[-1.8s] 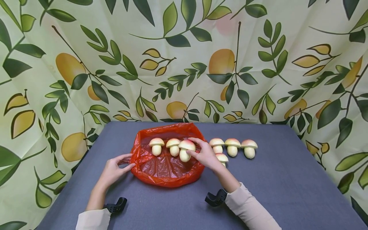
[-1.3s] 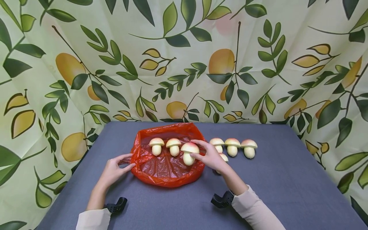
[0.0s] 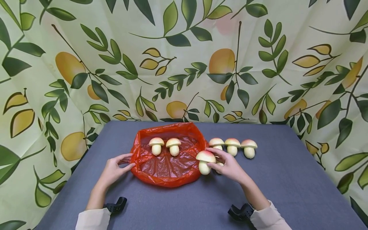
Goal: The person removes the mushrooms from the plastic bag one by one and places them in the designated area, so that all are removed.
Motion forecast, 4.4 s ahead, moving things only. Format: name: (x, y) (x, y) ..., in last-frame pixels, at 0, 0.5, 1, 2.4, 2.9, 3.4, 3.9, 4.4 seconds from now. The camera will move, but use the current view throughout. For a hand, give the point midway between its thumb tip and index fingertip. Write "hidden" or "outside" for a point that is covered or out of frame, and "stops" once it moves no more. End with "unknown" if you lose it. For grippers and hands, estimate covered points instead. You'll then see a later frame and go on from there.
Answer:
toy mushroom with pinkish cap: (205, 162) (214, 164) (225, 165) (238, 164) stops
right hand: (208, 158) (218, 161) (229, 161) (243, 161) stops

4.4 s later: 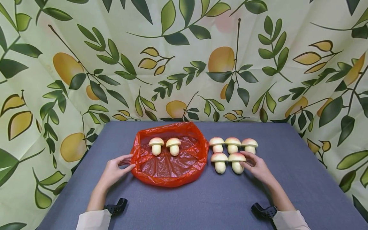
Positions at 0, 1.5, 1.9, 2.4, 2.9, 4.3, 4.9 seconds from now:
right hand: (243, 158) (233, 155) (222, 156) (208, 158) (197, 157) (180, 149) (178, 143)

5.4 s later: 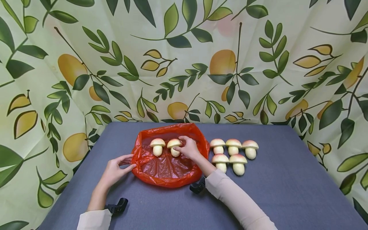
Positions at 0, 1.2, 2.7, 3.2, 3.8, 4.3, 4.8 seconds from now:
toy mushroom with yellowish cap: (175, 148) (174, 148) (172, 151) (174, 151) (177, 152) (181, 154) (186, 156)
right hand: (178, 144) (175, 148) (173, 152) (175, 152) (178, 153) (183, 155) (188, 157)

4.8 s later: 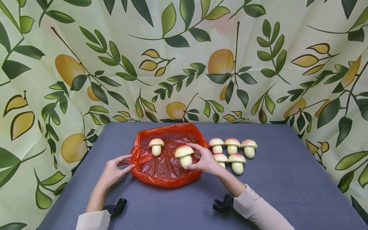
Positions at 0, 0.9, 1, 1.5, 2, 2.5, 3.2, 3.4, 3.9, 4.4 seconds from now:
toy mushroom with yellowish cap: (185, 156) (202, 156) (204, 155) (213, 154) (220, 153) (230, 153) (245, 153) (247, 154) (252, 157) (255, 160)
right hand: (187, 156) (205, 156) (208, 156) (217, 155) (225, 155) (232, 153) (250, 155) (252, 156) (258, 159) (259, 162)

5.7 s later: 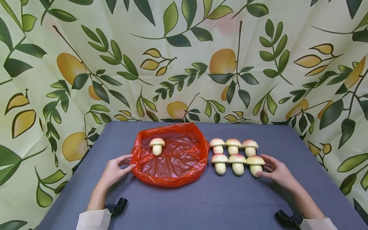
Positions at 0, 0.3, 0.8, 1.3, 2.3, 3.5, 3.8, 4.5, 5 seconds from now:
right hand: (262, 165) (263, 163) (265, 158) (255, 158) (219, 159) (193, 159) (187, 156) (176, 157) (169, 156)

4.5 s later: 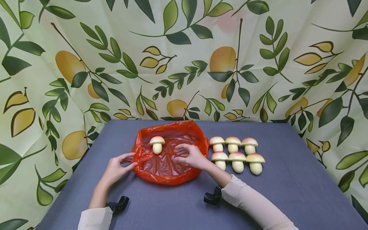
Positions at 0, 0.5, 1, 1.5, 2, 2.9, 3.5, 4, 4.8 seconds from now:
right hand: (176, 155) (170, 154) (163, 150) (162, 144) (159, 144) stops

